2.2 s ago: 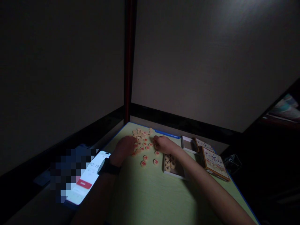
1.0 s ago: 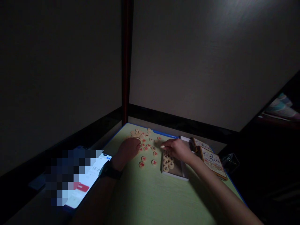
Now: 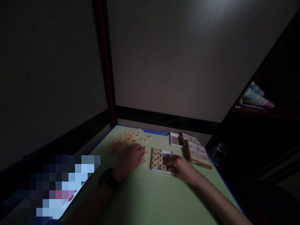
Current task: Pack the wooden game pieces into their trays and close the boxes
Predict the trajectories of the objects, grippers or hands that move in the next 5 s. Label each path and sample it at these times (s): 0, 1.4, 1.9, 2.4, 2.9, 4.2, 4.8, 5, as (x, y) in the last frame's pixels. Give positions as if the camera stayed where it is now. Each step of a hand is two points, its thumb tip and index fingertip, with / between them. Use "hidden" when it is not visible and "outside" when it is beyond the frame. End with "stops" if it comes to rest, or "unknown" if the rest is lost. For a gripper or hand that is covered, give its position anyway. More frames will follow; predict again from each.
round wooden piece with black character: hidden (143, 148) (147, 148) (157, 162) hidden hidden hidden hidden
left hand: (143, 153)/(145, 155) (141, 152)/(145, 152) (147, 150)/(148, 149) (158, 162)/(155, 163) (153, 161)/(150, 166) (152, 159)/(151, 165) (121, 144)/(121, 145) (122, 144)/(122, 145)
right hand: (169, 169)/(164, 172) (172, 158)/(169, 155) (169, 157)/(166, 156) (161, 167)/(157, 166) (161, 169)/(155, 167) (171, 155)/(168, 157) (173, 160)/(168, 155) (172, 161)/(167, 155)

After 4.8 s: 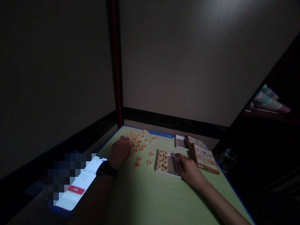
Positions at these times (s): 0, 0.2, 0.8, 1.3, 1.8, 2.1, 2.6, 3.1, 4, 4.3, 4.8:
left hand: (127, 144)/(128, 145) (128, 144)/(128, 145) (122, 141)/(122, 145) (132, 154)/(132, 154) (130, 151)/(133, 154) (130, 152)/(134, 154) (127, 154)/(132, 152) (126, 158)/(128, 159) (128, 163)/(132, 157) (129, 161)/(134, 158) (132, 157)/(135, 156)
right hand: (178, 163)/(173, 157) (177, 163)/(172, 158) (177, 157)/(174, 154) (139, 169)/(136, 167) (140, 175)/(134, 171) (137, 174)/(135, 172) (150, 163)/(146, 161) (146, 162)/(145, 164) (141, 154)/(140, 154) (154, 149)/(151, 151) (150, 154)/(147, 157)

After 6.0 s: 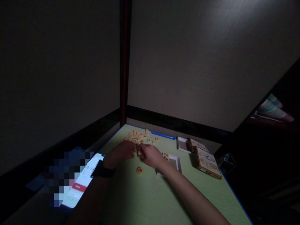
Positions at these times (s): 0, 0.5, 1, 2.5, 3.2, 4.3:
left hand: (130, 154)/(134, 154) (131, 154)/(133, 156) (132, 149)/(132, 152) (132, 149)/(133, 148) (122, 138)/(122, 138) (123, 144)/(125, 145)
right hand: (142, 156)/(139, 152) (142, 158)/(138, 156) (140, 157)/(138, 155) (139, 158)/(136, 157) (141, 157)/(144, 157) (157, 145)/(154, 146)

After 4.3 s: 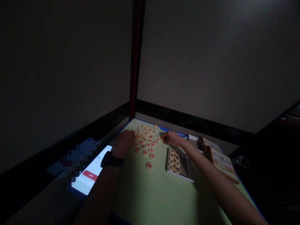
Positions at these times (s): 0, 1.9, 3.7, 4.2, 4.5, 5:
left hand: (132, 138)/(134, 139) (133, 135)/(134, 136) (136, 134)/(137, 136) (137, 135)/(138, 135) (138, 135)/(138, 136) (139, 144)/(133, 136)
right hand: (166, 142)/(162, 142) (162, 142)/(158, 143) (159, 137)/(155, 139) (152, 135)/(148, 131) (153, 135)/(150, 134) (153, 133)/(149, 130)

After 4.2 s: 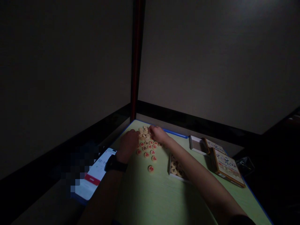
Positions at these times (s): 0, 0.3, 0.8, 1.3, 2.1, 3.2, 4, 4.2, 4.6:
round wooden piece with black character: hidden hidden hidden hidden (150, 132) (146, 136) (147, 132) (144, 130) (143, 129)
left hand: (138, 137)/(139, 137) (139, 137)/(139, 137) (140, 146)/(134, 138) (138, 136)/(140, 134) (150, 134)/(153, 129) (145, 137)/(147, 137) (149, 132)/(150, 134) (144, 130)/(144, 128) (146, 133)/(145, 128)
right hand: (153, 136)/(149, 132) (154, 137)/(152, 136) (154, 134)/(151, 131) (148, 132)/(144, 131) (151, 131)/(153, 135) (153, 139)/(151, 134) (149, 137)/(148, 131) (150, 133)/(147, 130) (152, 133)/(147, 131)

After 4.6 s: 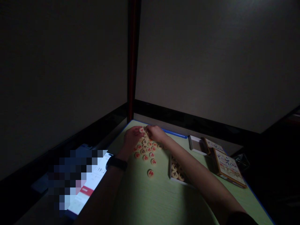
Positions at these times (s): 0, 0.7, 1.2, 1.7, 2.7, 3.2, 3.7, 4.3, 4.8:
left hand: (144, 134)/(143, 129) (148, 131)/(146, 133) (142, 128)/(141, 127) (143, 128)/(141, 127) (144, 130)/(141, 128) (143, 128)/(140, 128) (141, 126)/(138, 126) (141, 125)/(137, 127) (137, 125)/(135, 125)
right hand: (150, 134)/(145, 131) (150, 134)/(144, 129) (149, 140)/(146, 141) (152, 142)/(147, 144) (151, 147)/(149, 148) (145, 145)/(142, 146) (145, 143)/(140, 145) (148, 143)/(142, 145) (139, 144)/(133, 146)

